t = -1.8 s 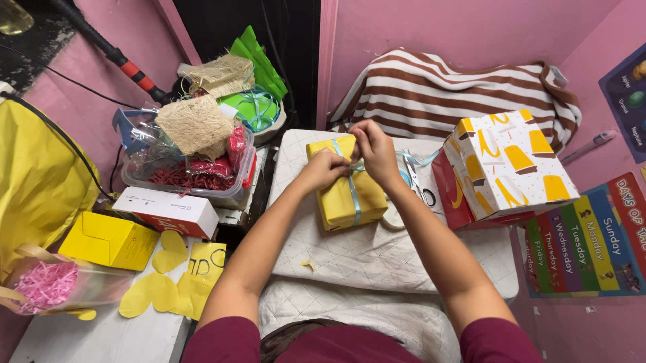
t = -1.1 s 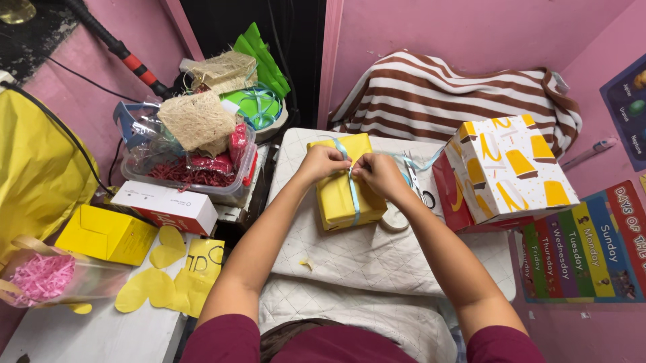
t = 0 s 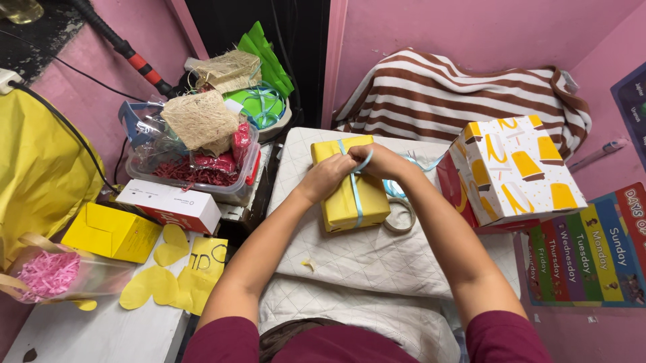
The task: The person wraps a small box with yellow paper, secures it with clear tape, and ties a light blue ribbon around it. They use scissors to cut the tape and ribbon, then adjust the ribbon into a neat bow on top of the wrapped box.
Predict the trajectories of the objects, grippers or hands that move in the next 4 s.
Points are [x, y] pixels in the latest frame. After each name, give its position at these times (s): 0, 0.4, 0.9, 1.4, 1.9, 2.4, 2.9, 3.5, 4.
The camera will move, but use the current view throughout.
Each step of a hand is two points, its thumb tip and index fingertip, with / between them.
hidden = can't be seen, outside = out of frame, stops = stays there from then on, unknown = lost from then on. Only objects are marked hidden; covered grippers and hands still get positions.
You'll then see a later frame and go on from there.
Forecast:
left hand: [347, 170]/[353, 166] [339, 170]/[339, 155] [346, 170]/[339, 159] [342, 171]/[337, 155] [347, 171]/[337, 155] [349, 170]/[339, 156] [351, 168]/[340, 157] [350, 168]/[341, 160] [343, 174]/[337, 162]
right hand: [355, 165]/[351, 163] [351, 171]/[346, 160] [350, 170]/[350, 165] [351, 171]/[348, 165] [357, 161]/[351, 152] [364, 164]/[362, 158] [367, 164]/[364, 158] [366, 175]/[354, 146] [366, 168]/[366, 169]

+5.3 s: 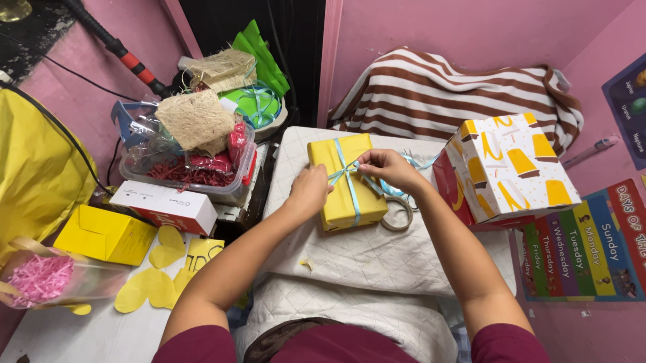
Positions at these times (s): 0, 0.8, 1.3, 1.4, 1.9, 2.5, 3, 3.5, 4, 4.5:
left hand: [328, 186]/[321, 178] [338, 155]/[340, 154] [342, 157]/[339, 154] [342, 158]/[342, 154] [344, 160]/[344, 159] [341, 154]/[339, 157] [344, 162]/[338, 156] [338, 164]/[346, 152] [339, 165]/[346, 157] [334, 165]/[336, 162]
right hand: [360, 167]/[358, 167] [357, 157]/[353, 157] [351, 159]/[348, 154] [350, 159]/[346, 154] [348, 158]/[352, 149] [351, 163]/[351, 161] [346, 168]/[349, 160] [349, 165]/[348, 151] [348, 164]/[349, 160] [353, 165]/[354, 162]

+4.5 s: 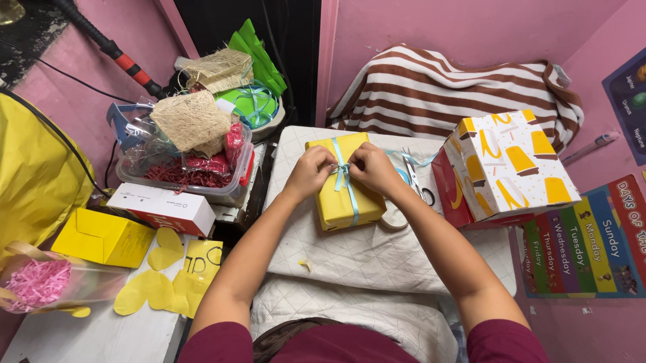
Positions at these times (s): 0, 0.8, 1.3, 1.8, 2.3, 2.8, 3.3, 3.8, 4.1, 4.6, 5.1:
yellow wrapped gift box: [345, 182] [345, 182] [345, 182] [345, 182] [345, 182] [345, 182] [345, 182] [345, 182] [341, 182] [357, 154] [366, 138]
light blue ribbon piece: [343, 168] [346, 169] [347, 169] [347, 170] [342, 171] [348, 169] [347, 172] [345, 166] [342, 168] [358, 154] [363, 155]
left hand: [332, 167]/[333, 163] [331, 168]/[328, 167] [346, 171]/[342, 166] [343, 172]/[341, 168] [343, 175]/[340, 167] [344, 173]/[340, 168] [333, 176]/[325, 175] [312, 162]/[297, 152] [309, 169]/[320, 164] [313, 150]/[321, 130] [316, 128]/[325, 111]
right hand: [351, 166]/[352, 163] [363, 172]/[364, 168] [352, 175]/[353, 167] [352, 171]/[356, 169] [337, 184]/[344, 176] [358, 156]/[360, 154] [357, 165]/[363, 165] [377, 157]/[382, 150] [375, 166]/[361, 168] [400, 155]/[391, 130] [412, 143]/[393, 124]

